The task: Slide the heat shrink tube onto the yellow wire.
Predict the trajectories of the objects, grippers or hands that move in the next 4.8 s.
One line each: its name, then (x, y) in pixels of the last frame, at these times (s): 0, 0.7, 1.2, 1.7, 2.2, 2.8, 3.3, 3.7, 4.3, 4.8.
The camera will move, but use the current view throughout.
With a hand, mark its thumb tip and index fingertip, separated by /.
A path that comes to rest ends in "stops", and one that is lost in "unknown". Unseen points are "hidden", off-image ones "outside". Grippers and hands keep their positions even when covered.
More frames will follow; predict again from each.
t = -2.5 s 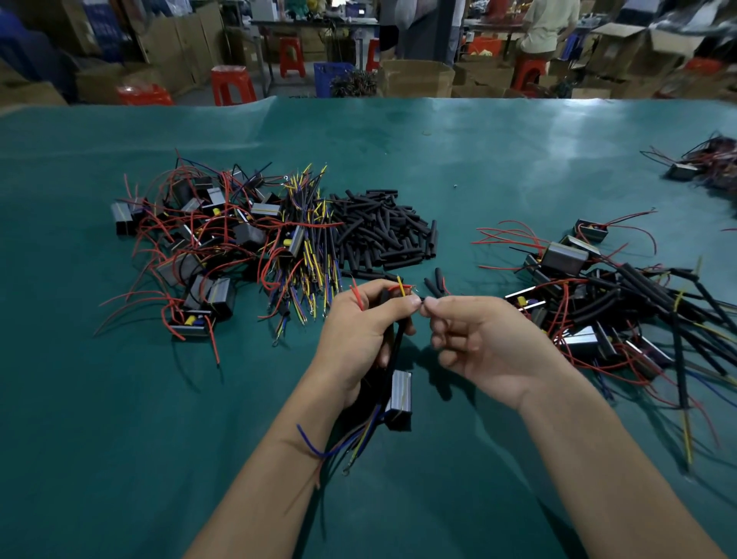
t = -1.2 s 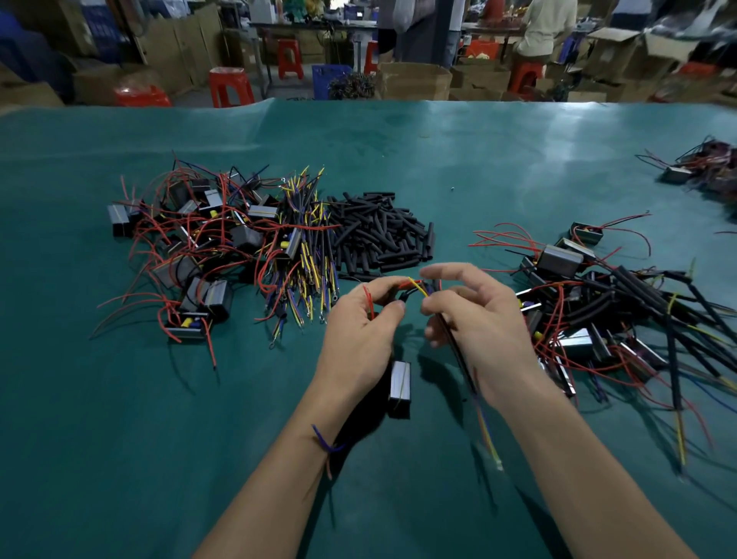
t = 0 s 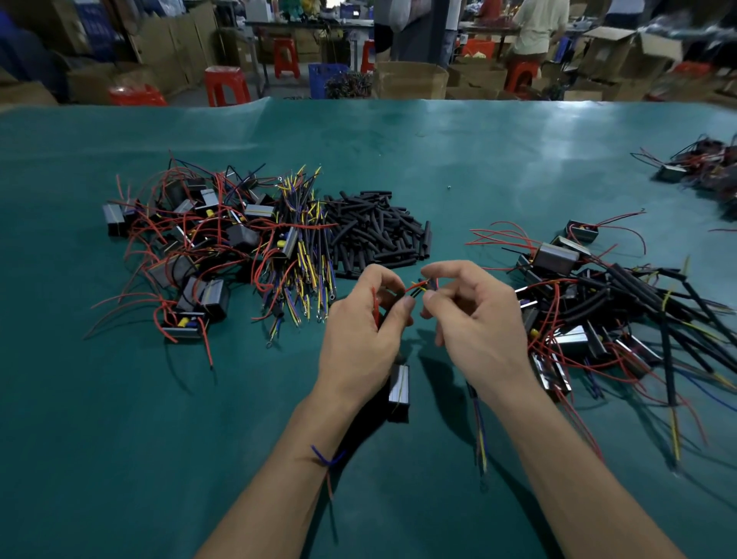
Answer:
black-sleeved cable with yellow and blue wires: (473, 398) (478, 380) (476, 380) (488, 336) hidden hidden hidden hidden hidden (491, 347)
black heat shrink tube: hidden (397, 306) (399, 306) (411, 312) (420, 314) (432, 315) (427, 320) (419, 322) (415, 324) (427, 315)
left hand: (410, 295)/(402, 294) (416, 308)/(414, 307) (413, 306)/(413, 305) (422, 318)/(421, 301) (417, 313)/(431, 306) (435, 317)/(433, 310) (415, 327)/(426, 313) (411, 332)/(424, 313) (419, 335)/(418, 317) (397, 332)/(416, 312)
right hand: (431, 296)/(421, 279) (444, 306)/(409, 297) (442, 290)/(443, 291) (459, 285)/(463, 290) (443, 298)/(460, 289) (434, 310)/(451, 301) (442, 308)/(455, 300) (440, 309)/(444, 301) (433, 313)/(436, 305) (444, 305)/(446, 300)

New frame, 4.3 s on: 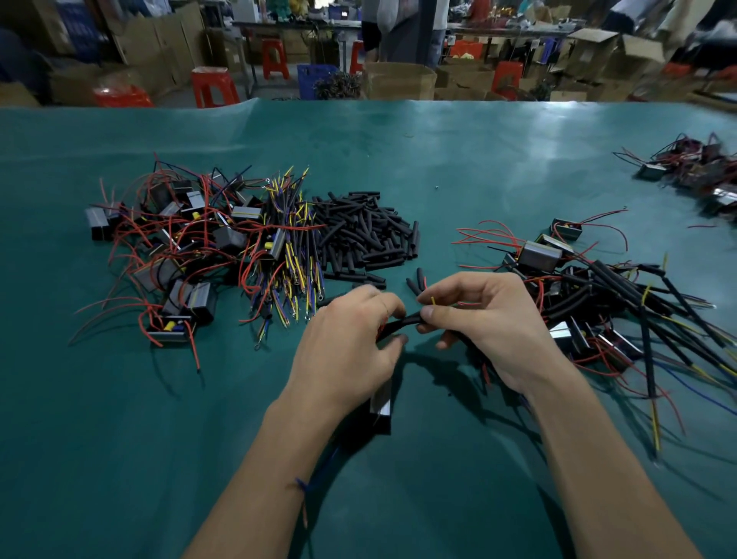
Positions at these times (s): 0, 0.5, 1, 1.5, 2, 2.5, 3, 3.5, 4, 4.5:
silver and black component with lead wires: (381, 406) (383, 402) (376, 385) (378, 386) (375, 379) (373, 375) stops
black heat shrink tube: (402, 323) (413, 315) (411, 314) (412, 313) (408, 312) (411, 308) (409, 315) (407, 315) (412, 313) (410, 308)
left hand: (405, 334)/(405, 316) (384, 332)/(402, 311) (375, 313)/(409, 297) (376, 318)/(410, 298) (380, 315)/(395, 304) (374, 310)/(393, 300) (374, 312)/(394, 301) (377, 307)/(393, 297) (380, 307)/(392, 297) (374, 304)/(388, 293)
right hand: (419, 312)/(422, 304) (430, 304)/(432, 299) (429, 318)/(429, 299) (420, 311)/(422, 312) (428, 316)/(430, 310) (433, 309)/(436, 303) (430, 319)/(432, 312) (423, 313)/(425, 316) (435, 311)/(437, 317) (439, 307)/(436, 308)

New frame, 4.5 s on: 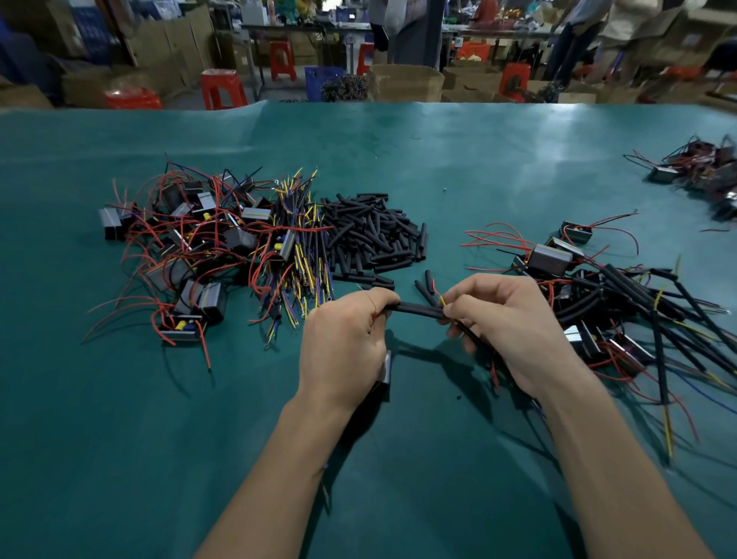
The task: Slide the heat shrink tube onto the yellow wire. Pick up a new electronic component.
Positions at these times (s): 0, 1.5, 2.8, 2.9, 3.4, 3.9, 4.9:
silver and black component with lead wires: (385, 375) (385, 372) hidden hidden hidden hidden (493, 208)
black-sleeved cable with yellow and blue wires: (486, 354) (490, 356) (490, 353) (490, 354) (491, 354) (493, 357) outside
black heat shrink tube: (419, 310) (418, 305) (428, 307) (427, 307) (430, 308) (440, 313) (589, 142)
left hand: (383, 306)/(396, 295) (379, 303)/(393, 290) (404, 307)/(412, 297) (402, 307)/(410, 296) (404, 309)/(412, 298) (402, 317)/(423, 299) (436, 316)/(407, 273)
right hand: (448, 310)/(445, 310) (450, 306)/(460, 298) (441, 311)/(446, 306) (442, 314)/(446, 306) (447, 312)/(447, 306) (450, 305)/(442, 309) (630, 128)/(622, 117)

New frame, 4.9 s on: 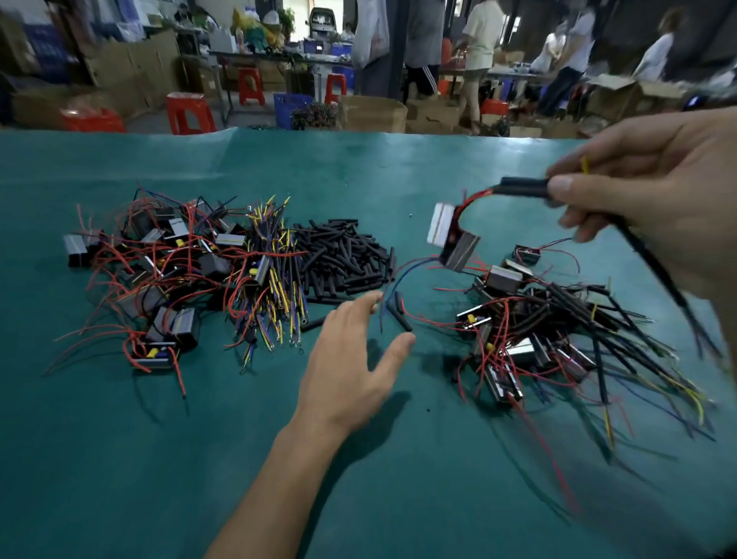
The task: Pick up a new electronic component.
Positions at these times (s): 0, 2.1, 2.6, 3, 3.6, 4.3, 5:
pair of small metal-cased components with red wires: hidden (208, 208) (187, 160) (264, 234) (391, 355) (380, 360) (376, 360)
right hand: (554, 178)/(549, 167) (178, 183)/(171, 181) (153, 91)/(137, 86) unknown

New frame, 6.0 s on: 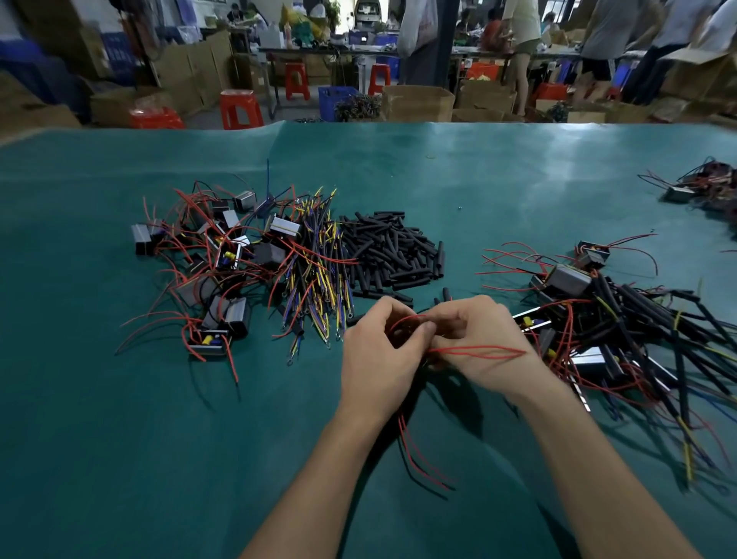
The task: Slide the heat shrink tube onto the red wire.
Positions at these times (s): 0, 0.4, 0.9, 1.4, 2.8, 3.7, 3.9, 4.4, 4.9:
pair of small metal-cased components with red wires: (417, 349) (418, 366) (414, 356) (417, 368) (427, 371) (425, 367) (425, 366) (430, 370) (425, 367)
left hand: (430, 328)/(418, 327) (419, 325)/(419, 327) (403, 314)/(399, 321) (419, 321)/(417, 327) (423, 317)/(412, 340) (414, 312)/(408, 340) (413, 311)/(405, 339) (420, 315)/(411, 344) (413, 321)/(430, 322)
right hand: (426, 340)/(412, 334) (459, 318)/(449, 316) (432, 306)/(448, 300) (440, 291)/(448, 287) (438, 299)/(442, 294) (432, 310)/(440, 306) stops

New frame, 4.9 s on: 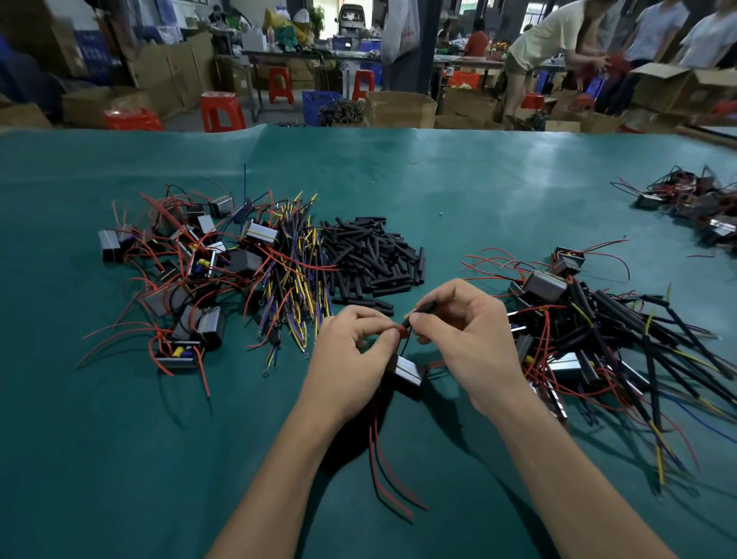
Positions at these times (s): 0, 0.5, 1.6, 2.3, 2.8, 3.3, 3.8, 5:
short black heat shrink tube: (419, 315) (407, 323) (410, 322) (404, 331) (406, 331) (411, 331) stops
left hand: (393, 329)/(409, 331) (400, 347)/(405, 342) (397, 345)/(398, 343) (402, 354)/(401, 334) (406, 334)/(404, 335) (412, 343)/(393, 351) stops
right hand: (410, 319)/(421, 314) (397, 338)/(401, 329) (399, 336)/(407, 326) (394, 347)/(406, 326) (413, 320)/(407, 331) (416, 319)/(415, 325) (431, 271)/(420, 276) (426, 271)/(432, 276)

